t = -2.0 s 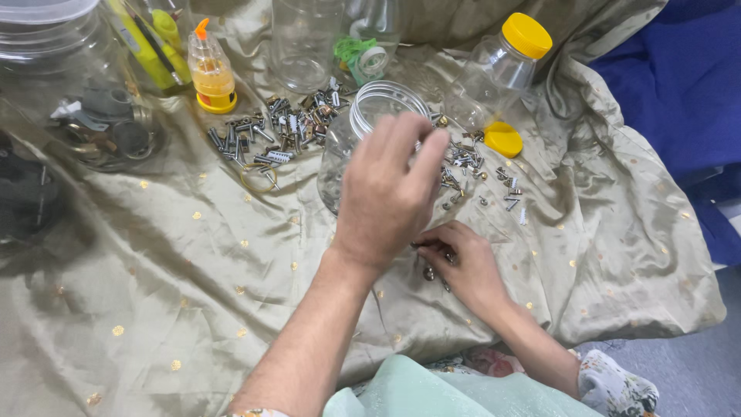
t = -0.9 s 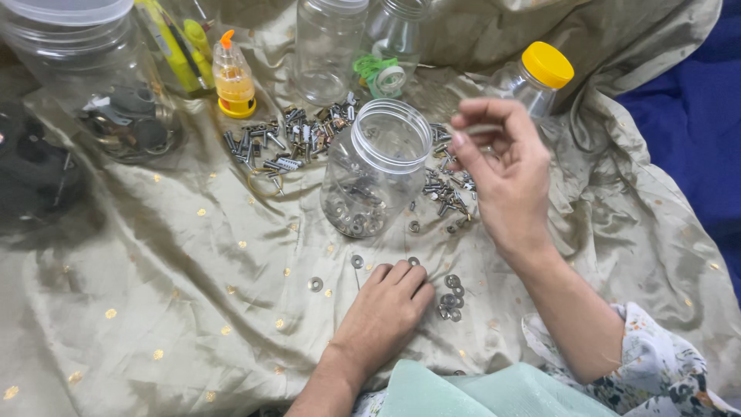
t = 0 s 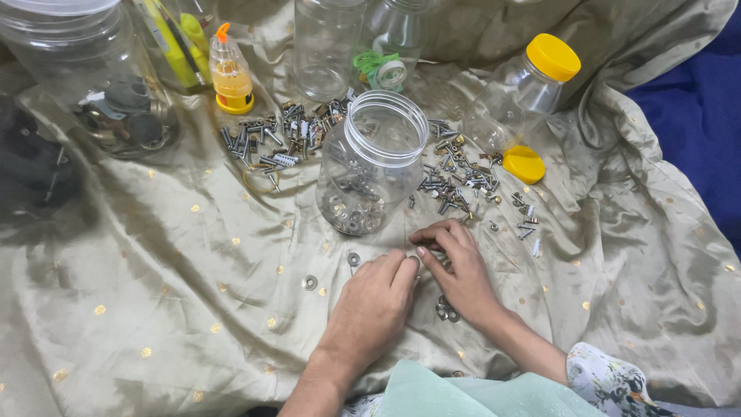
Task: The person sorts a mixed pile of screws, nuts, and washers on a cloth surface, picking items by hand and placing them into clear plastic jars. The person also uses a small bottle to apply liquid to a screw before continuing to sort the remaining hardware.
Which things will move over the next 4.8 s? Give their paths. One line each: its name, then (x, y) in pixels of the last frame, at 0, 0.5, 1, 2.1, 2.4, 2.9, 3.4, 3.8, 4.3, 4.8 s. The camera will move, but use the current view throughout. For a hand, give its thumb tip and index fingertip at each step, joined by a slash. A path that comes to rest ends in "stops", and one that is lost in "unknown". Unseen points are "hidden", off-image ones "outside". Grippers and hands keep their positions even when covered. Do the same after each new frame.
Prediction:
flat metal washer: hidden (416, 267) (416, 267) (416, 267) (416, 267) (416, 267) (416, 267) (416, 267) (421, 259) (427, 251)
left hand: (408, 286)/(411, 271) (421, 169)/(430, 147) (401, 142)/(406, 89) (347, 231)/(321, 204) (383, 272)/(384, 244) (402, 300)/(393, 283) (396, 290)/(391, 278) (413, 331)/(390, 274) (417, 347)/(394, 236) (339, 258)/(349, 232)
right hand: (423, 249)/(420, 238) (433, 234)/(430, 226) (429, 231)/(425, 225) (425, 282)/(424, 259) (429, 298)/(425, 275) (467, 303)/(466, 284) (471, 305)/(467, 286) (437, 317)/(432, 295) (423, 275)/(411, 244) (417, 286)/(406, 247)

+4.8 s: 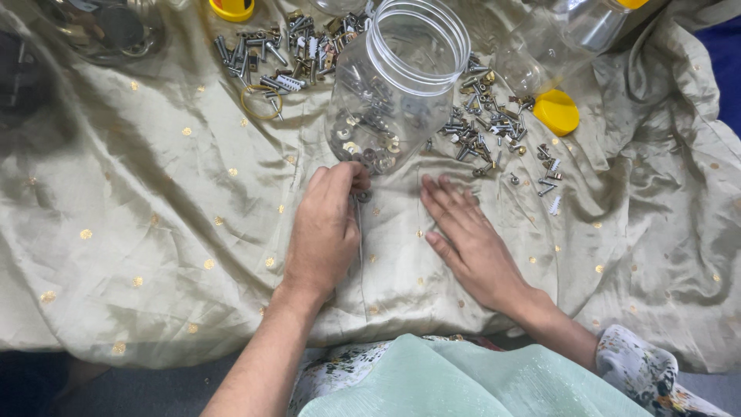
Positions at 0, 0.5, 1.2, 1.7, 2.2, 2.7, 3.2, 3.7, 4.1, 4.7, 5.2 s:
flat metal washer: (439, 199) (446, 190) (440, 188) (441, 188) (503, 53) hidden hidden hidden hidden hidden hidden
left hand: (346, 199)/(360, 171) (373, 226)/(386, 206) (376, 224)/(393, 194) (464, 6)/outside (454, 232)/(478, 206) (432, 239)/(450, 224) (425, 217)/(436, 203) (495, 157)/(512, 130) (457, 63)/outside (457, 212)/(475, 192) (434, 222)/(450, 197)
right hand: (428, 235)/(420, 193) (459, 227)/(454, 194) (445, 200)/(440, 182) (454, 193)/(448, 186) (524, 49)/(517, 38) (470, 36)/(484, 0) (451, 222)/(447, 198) (445, 220)/(448, 199) (435, 213)/(448, 201) (468, 206)/(457, 180) (473, 163)/(475, 162)

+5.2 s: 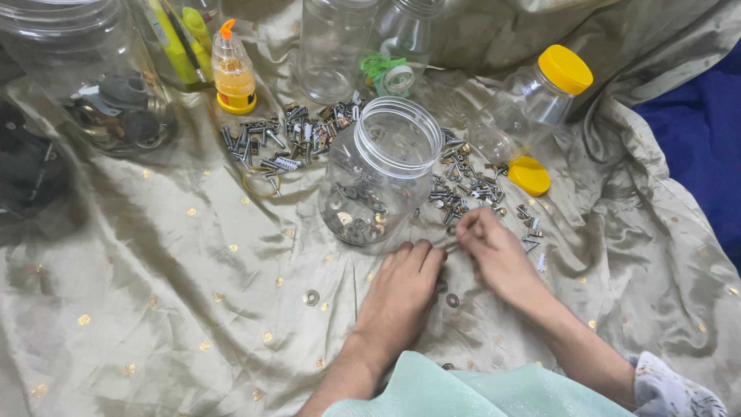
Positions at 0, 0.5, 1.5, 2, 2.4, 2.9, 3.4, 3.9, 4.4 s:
left hand: (426, 289)/(439, 263) (428, 285)/(435, 272) (437, 272)/(450, 251) (415, 145)/(437, 117) (474, 269)/(484, 252) (429, 291)/(440, 281) (422, 289)/(432, 275) (427, 286)/(428, 272) (428, 281)/(425, 268)
right hand: (458, 230)/(459, 229) (434, 123)/(442, 114) (441, 270)/(432, 261) (430, 273)/(428, 262) (448, 262)/(449, 240) (454, 228)/(450, 225) (425, 115)/(445, 93) (414, 136)/(420, 121) (458, 185)/(449, 177)

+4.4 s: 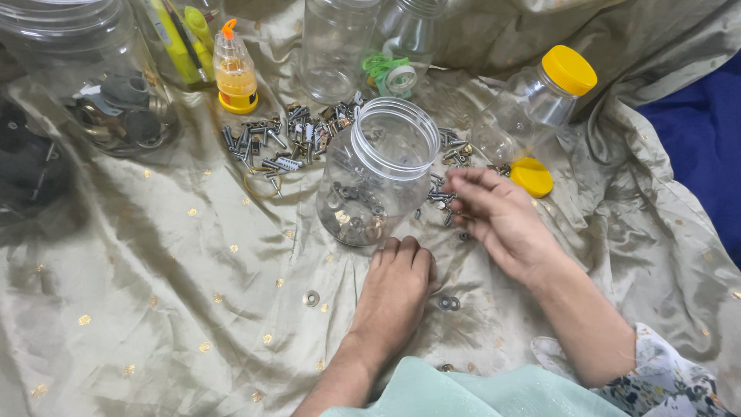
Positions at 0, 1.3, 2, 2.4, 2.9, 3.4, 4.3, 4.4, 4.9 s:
left hand: (429, 281)/(427, 267) (451, 228)/(468, 203) (389, 332)/(396, 314) (399, 341)/(391, 324) (355, 306)/(354, 282) (355, 310)/(356, 297) (437, 141)/(446, 118) (435, 138)/(441, 99) (431, 228)/(436, 211)
right hand: (461, 185)/(452, 176) (432, 291)/(433, 268) (440, 229)/(434, 221) (470, 110)/(470, 96) (447, 307)/(442, 291) (442, 316)/(438, 296) (440, 290)/(433, 283) (440, 288)/(434, 282) (449, 280)/(438, 276)

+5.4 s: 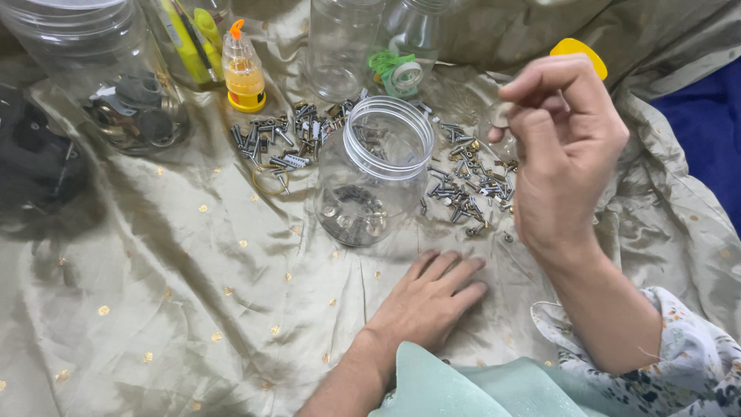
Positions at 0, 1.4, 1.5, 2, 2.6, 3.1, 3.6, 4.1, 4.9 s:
open clear plastic jar: (373, 173) (373, 173) (373, 173) (373, 173) (295, 147) (95, 142) (107, 152) stops
gray metal bracket: hidden hidden hidden hidden (407, 169) (407, 169) (407, 169) (407, 169) (395, 203)
pile of mixed screws: (296, 134) (296, 134) (296, 134) (296, 134) (296, 134) (296, 134) (296, 134) (296, 134) (383, 164)
left hand: (458, 310)/(473, 289) (485, 251)/(495, 234) (503, 193)/(511, 181) (444, 190)/(367, 100) (358, 197)/(220, 124) (183, 190)/(9, 170) (335, 230)/(316, 186) (313, 218)/(306, 181) (383, 207)/(380, 159)
right hand: (513, 109)/(508, 101) (472, 287)/(470, 263) (467, 284)/(466, 265) (465, 282)/(458, 271) (465, 283)/(458, 273) (464, 282)/(456, 273) (455, 283)/(447, 244) (466, 235)/(466, 221) (418, 196)/(414, 180)

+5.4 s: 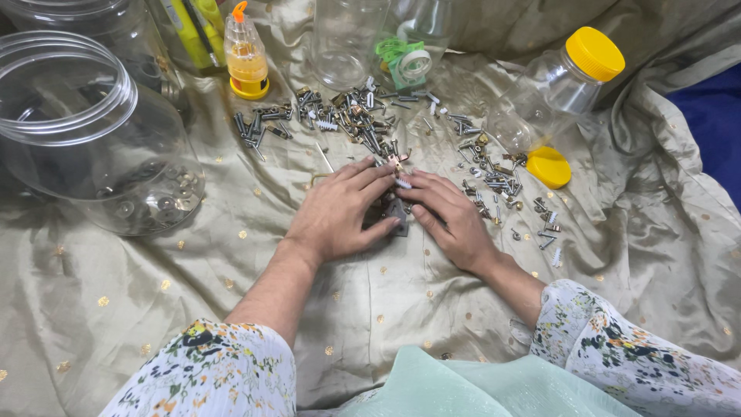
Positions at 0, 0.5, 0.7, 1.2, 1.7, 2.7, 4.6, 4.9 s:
large jar with translucent lid: (104, 28) (104, 28) (104, 28) (104, 28) (104, 28) (104, 28) hidden (207, 76)
gray metal bracket: (397, 220) (395, 229) (395, 229) (395, 229) (395, 229) (395, 229) (395, 229) (395, 237)
pile of mixed screws: (388, 162) (386, 158) (382, 151) (385, 144) (383, 141) (400, 173) (383, 176) (383, 176)
left hand: (394, 221)/(388, 174) (322, 129)/(300, 101) (336, 112)/(322, 84) (376, 133)/(369, 119) (371, 119)/(356, 95) (363, 160)/(358, 140) unknown
right hand: (413, 210)/(402, 191) (443, 146)/(432, 137) (444, 116)/(432, 102) (395, 126)/(387, 115) (378, 103)/(364, 93) (427, 133)/(402, 132) (416, 212)/(401, 195) (399, 235)/(400, 216)

